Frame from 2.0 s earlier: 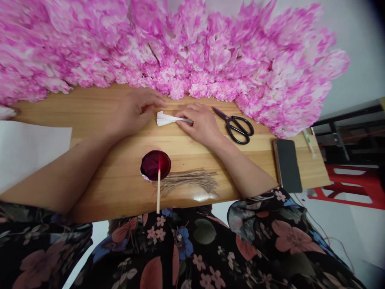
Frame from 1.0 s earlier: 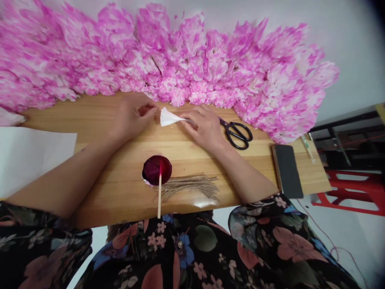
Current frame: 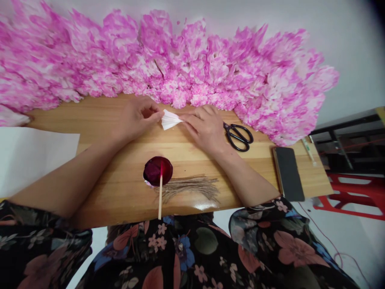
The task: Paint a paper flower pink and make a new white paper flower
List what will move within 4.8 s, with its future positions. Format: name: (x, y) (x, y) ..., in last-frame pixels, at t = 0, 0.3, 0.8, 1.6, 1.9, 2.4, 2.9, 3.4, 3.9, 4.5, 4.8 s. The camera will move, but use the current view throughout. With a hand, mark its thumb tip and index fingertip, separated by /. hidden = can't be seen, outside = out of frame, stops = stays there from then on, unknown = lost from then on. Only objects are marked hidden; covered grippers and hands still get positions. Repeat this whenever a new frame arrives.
left hand: (163, 112)/(159, 117) (161, 108)/(158, 111) (172, 129)/(173, 123) unknown
right hand: (182, 122)/(177, 118) (181, 122)/(176, 119) (178, 127)/(174, 124) stops

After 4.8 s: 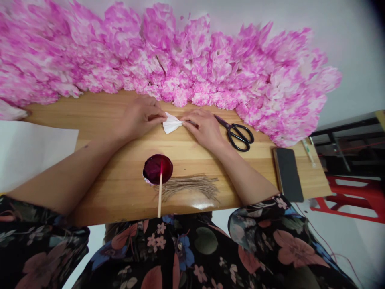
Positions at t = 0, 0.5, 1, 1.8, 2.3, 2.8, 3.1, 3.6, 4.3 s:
left hand: (166, 117)/(165, 117) (166, 119)/(164, 121) (169, 119)/(166, 121) (166, 116)/(163, 118) (166, 118)/(165, 123) (164, 117)/(160, 120) (171, 116)/(171, 108) (172, 126)/(172, 123) (168, 122)/(167, 123)
right hand: (180, 122)/(178, 123) (179, 123)/(176, 124) (180, 122)/(177, 122) (183, 121)/(180, 122) (181, 123)/(177, 123) (181, 122)/(179, 123) (179, 123)/(177, 124) (177, 125)/(176, 125) (187, 118)/(184, 117)

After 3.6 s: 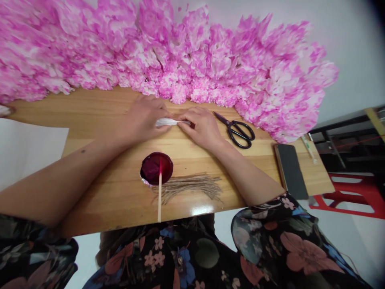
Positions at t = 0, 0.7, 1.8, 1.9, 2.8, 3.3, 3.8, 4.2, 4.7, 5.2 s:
white pleated paper: (170, 122) (174, 122) (174, 123) (174, 122) (175, 120) (174, 111) (173, 110) (175, 114) (172, 108) (174, 111)
left hand: (170, 124)/(170, 121) (166, 120)/(165, 121) (169, 122)/(169, 121) (168, 120)/(167, 122) (169, 120)/(167, 122) (167, 110)/(167, 112) (167, 109)/(167, 113) (170, 113)/(169, 115) (165, 108)/(164, 111) (169, 112)/(170, 116)
right hand: (176, 122)/(175, 123) (186, 115)/(183, 115) (178, 119)/(173, 118) (183, 116)/(177, 114) (183, 119)/(180, 119) (193, 102)/(191, 106) (186, 111)/(184, 110) (183, 114)/(183, 115) (184, 112)/(184, 111) (180, 112)/(181, 114)

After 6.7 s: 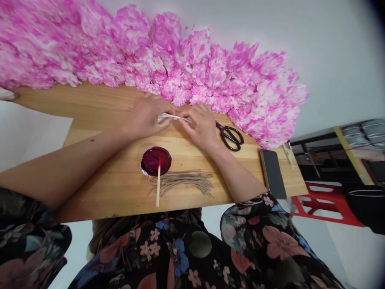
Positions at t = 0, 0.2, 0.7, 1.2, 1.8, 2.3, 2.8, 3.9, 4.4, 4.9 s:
white pleated paper: (172, 117) (169, 116) (175, 112) (174, 110) (174, 110) (175, 109) (170, 94) (177, 100) (176, 101) (174, 102)
piece of brown twine: hidden hidden hidden (182, 168) (183, 165) (203, 147) (164, 103) (169, 106) stops
left hand: (171, 117)/(172, 117) (171, 116)/(170, 115) (168, 113)/(166, 109) (167, 108)/(162, 105) (168, 111)/(168, 109) (168, 110)/(167, 108) (163, 99)/(162, 102) (168, 100)/(166, 103) (168, 95)/(164, 102) (167, 98)/(163, 101)
right hand: (175, 118)/(177, 120) (177, 118)/(178, 117) (184, 158)/(185, 159) (186, 167)/(184, 169) (186, 170)/(193, 166) (204, 134)/(206, 138) (158, 101)/(162, 109) (165, 99)/(171, 107) (166, 99)/(174, 106) (166, 102)/(173, 105)

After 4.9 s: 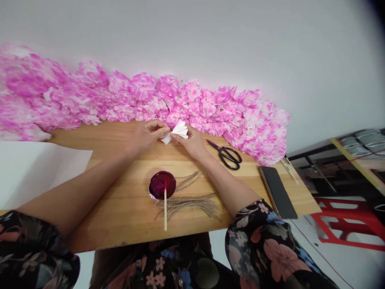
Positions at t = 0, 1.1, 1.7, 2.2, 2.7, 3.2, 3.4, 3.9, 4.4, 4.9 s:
white pleated paper: (176, 132) (171, 145) (172, 142) (172, 144) (173, 143) (174, 147) (174, 148) (172, 148) (171, 151) (169, 150)
left hand: (170, 131)/(167, 132) (170, 139)/(168, 140) (167, 136)/(163, 136) (173, 139)/(167, 139) (174, 140)/(168, 140) (170, 143)/(169, 143) (170, 142)/(170, 143) (171, 143)/(170, 143) (171, 143)/(170, 146) (172, 141)/(167, 147)
right hand: (169, 134)/(175, 134) (171, 142)/(170, 146) (173, 140)/(171, 144) (172, 141)/(172, 146) (175, 140)/(173, 146) (174, 141)/(171, 146) (175, 142)/(172, 143) (173, 141)/(172, 142) (169, 139)/(168, 142) (170, 134)/(167, 133)

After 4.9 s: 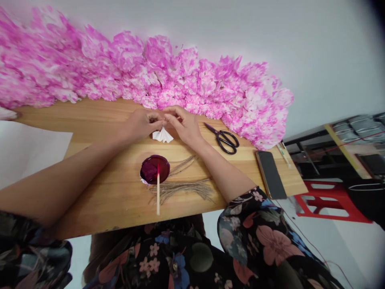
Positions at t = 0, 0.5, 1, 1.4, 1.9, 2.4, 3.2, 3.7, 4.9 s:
left hand: (166, 123)/(160, 130) (164, 120)/(161, 124) (163, 121)/(160, 122) (163, 120)/(159, 121) (162, 121)/(158, 121) (163, 123)/(161, 121) (164, 123)/(163, 123) (159, 123)/(160, 126) (160, 123)/(161, 127)
right hand: (164, 115)/(160, 114) (163, 122)/(160, 114) (162, 122)/(161, 125) (165, 122)/(164, 126) (164, 124)/(162, 129) (164, 122)/(163, 127) (166, 126)/(165, 130) stops

